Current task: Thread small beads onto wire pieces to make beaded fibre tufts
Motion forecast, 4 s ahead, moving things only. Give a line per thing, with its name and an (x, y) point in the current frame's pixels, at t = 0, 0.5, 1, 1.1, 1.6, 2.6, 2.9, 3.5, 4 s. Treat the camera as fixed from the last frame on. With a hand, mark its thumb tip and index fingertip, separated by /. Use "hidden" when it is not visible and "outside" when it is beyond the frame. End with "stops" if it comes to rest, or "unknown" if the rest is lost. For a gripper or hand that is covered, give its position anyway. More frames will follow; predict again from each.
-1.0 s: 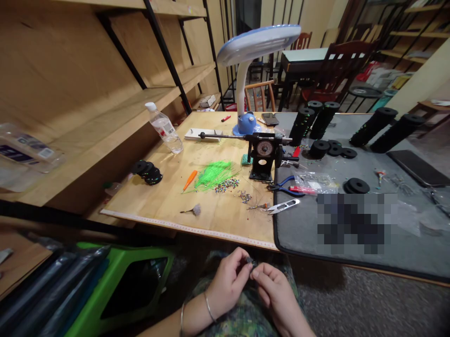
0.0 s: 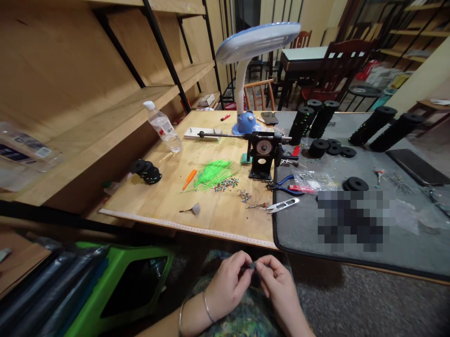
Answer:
small grey fibre tuft on wire: (250, 266) (250, 266) (244, 264) (240, 256) (240, 250) (237, 256) (239, 258) (241, 258) (245, 265)
left hand: (251, 269)/(252, 273) (252, 270)/(251, 273) (252, 267)/(252, 268) (249, 263)/(248, 263) (248, 254)/(244, 258) (248, 261)/(242, 264) (250, 263)/(244, 264) (251, 264)/(245, 265) (248, 269)/(247, 271)
right hand: (257, 260)/(257, 268) (263, 257)/(262, 266) (255, 264)/(256, 272) (254, 268)/(257, 278) (257, 279)/(259, 283) (256, 272)/(258, 281) (249, 275)/(254, 284) (246, 273)/(253, 282) (251, 267)/(253, 273)

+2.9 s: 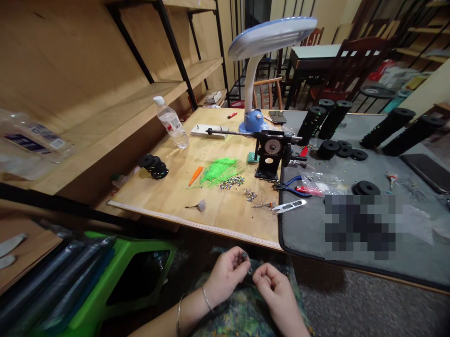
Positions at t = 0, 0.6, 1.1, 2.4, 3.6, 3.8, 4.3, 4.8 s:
small grey fibre tuft on wire: (243, 256) (245, 257) (248, 264) (245, 262) (240, 259) (242, 257) (228, 252) (239, 256)
left hand: (254, 262)/(248, 263) (255, 263)/(249, 264) (252, 268)/(251, 271) (251, 268)/(250, 269) (251, 265)/(250, 268) (248, 260)/(247, 265) (239, 252)/(243, 253) (258, 264)/(257, 269)
right hand: (253, 274)/(258, 284) (250, 272)/(256, 282) (255, 266)/(257, 273) (261, 263)/(262, 275) (254, 273)/(256, 281) (258, 281)/(260, 286) (265, 274)/(269, 283) (259, 271)/(261, 282)

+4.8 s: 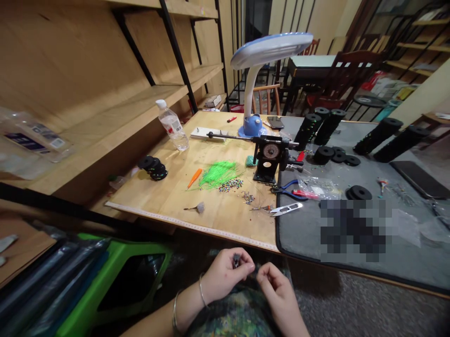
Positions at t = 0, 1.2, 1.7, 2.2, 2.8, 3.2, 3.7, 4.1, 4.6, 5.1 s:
small grey fibre tuft on wire: (237, 258) (244, 201) hidden hidden (225, 258) stops
left hand: (256, 265)/(254, 271) (253, 196)/(257, 200) (266, 186)/(268, 187) (261, 179)/(265, 180) (246, 260)/(245, 262) stops

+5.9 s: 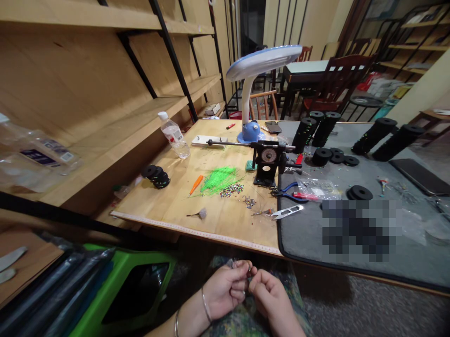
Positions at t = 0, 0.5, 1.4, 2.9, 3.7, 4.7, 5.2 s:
small grey fibre tuft on wire: (231, 264) (230, 264) (228, 262) (194, 231) (227, 259) (242, 257) (245, 260)
left hand: (249, 264)/(251, 269) (252, 265)/(253, 269) (251, 256)/(247, 266) (220, 219)/(216, 229) (246, 251)/(246, 261) (253, 259)/(247, 267) (257, 263)/(249, 272)
right hand: (247, 281)/(255, 291) (252, 276)/(255, 286) (248, 276)/(252, 291) (277, 228)/(276, 231) (245, 266)/(241, 256) (253, 255)/(255, 268) (251, 257)/(251, 267)

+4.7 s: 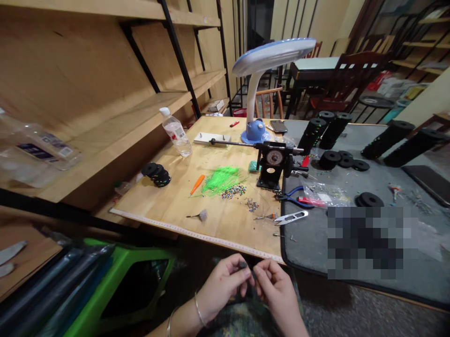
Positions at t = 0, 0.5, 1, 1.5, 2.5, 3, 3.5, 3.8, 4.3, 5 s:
small grey fibre tuft on wire: (243, 265) (246, 268) (245, 262) (243, 262) (245, 266) (246, 268) (248, 272) (248, 273) (247, 272) (240, 272)
left hand: (255, 268)/(248, 275) (259, 273)/(250, 281) (255, 264)/(246, 270) (252, 263)/(244, 271) (246, 268)/(248, 273) (245, 269)/(249, 274) (245, 275)/(252, 280) (248, 274)/(252, 282) (252, 272)/(252, 280) (254, 272)/(254, 279)
right hand: (255, 265)/(256, 277) (252, 266)/(252, 275) (254, 265)/(254, 277) (252, 267)/(251, 280) (250, 265)/(255, 280) (251, 263)/(256, 278) (252, 263)/(252, 273) (254, 263)/(253, 270) (261, 258)/(259, 265) (256, 263)/(256, 273)

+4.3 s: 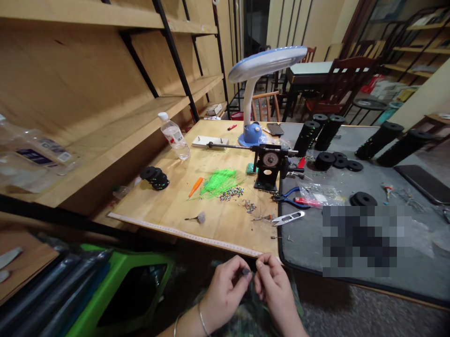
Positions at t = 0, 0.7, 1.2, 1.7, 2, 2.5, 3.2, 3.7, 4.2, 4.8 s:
small grey fibre tuft on wire: (245, 272) (238, 273) (236, 252) (236, 257) (237, 261) (237, 260) (237, 259) (241, 265) (241, 266) (234, 263)
left hand: (250, 273)/(250, 281) (252, 272)/(252, 280) (241, 252)/(240, 257) (242, 261)/(237, 265) (243, 267)/(239, 268) (241, 267)/(237, 267) (244, 264)/(237, 267) (244, 269)/(239, 273) (245, 271)/(240, 275) (247, 273)/(243, 267)
right hand: (258, 259)/(257, 266) (253, 264)/(254, 273) (254, 279)/(258, 287) (255, 267)/(256, 275) (249, 268)/(250, 276) (250, 272)/(254, 283) (245, 271)/(251, 280) (246, 264)/(250, 273) (245, 263)/(248, 269) (249, 260)/(252, 267)

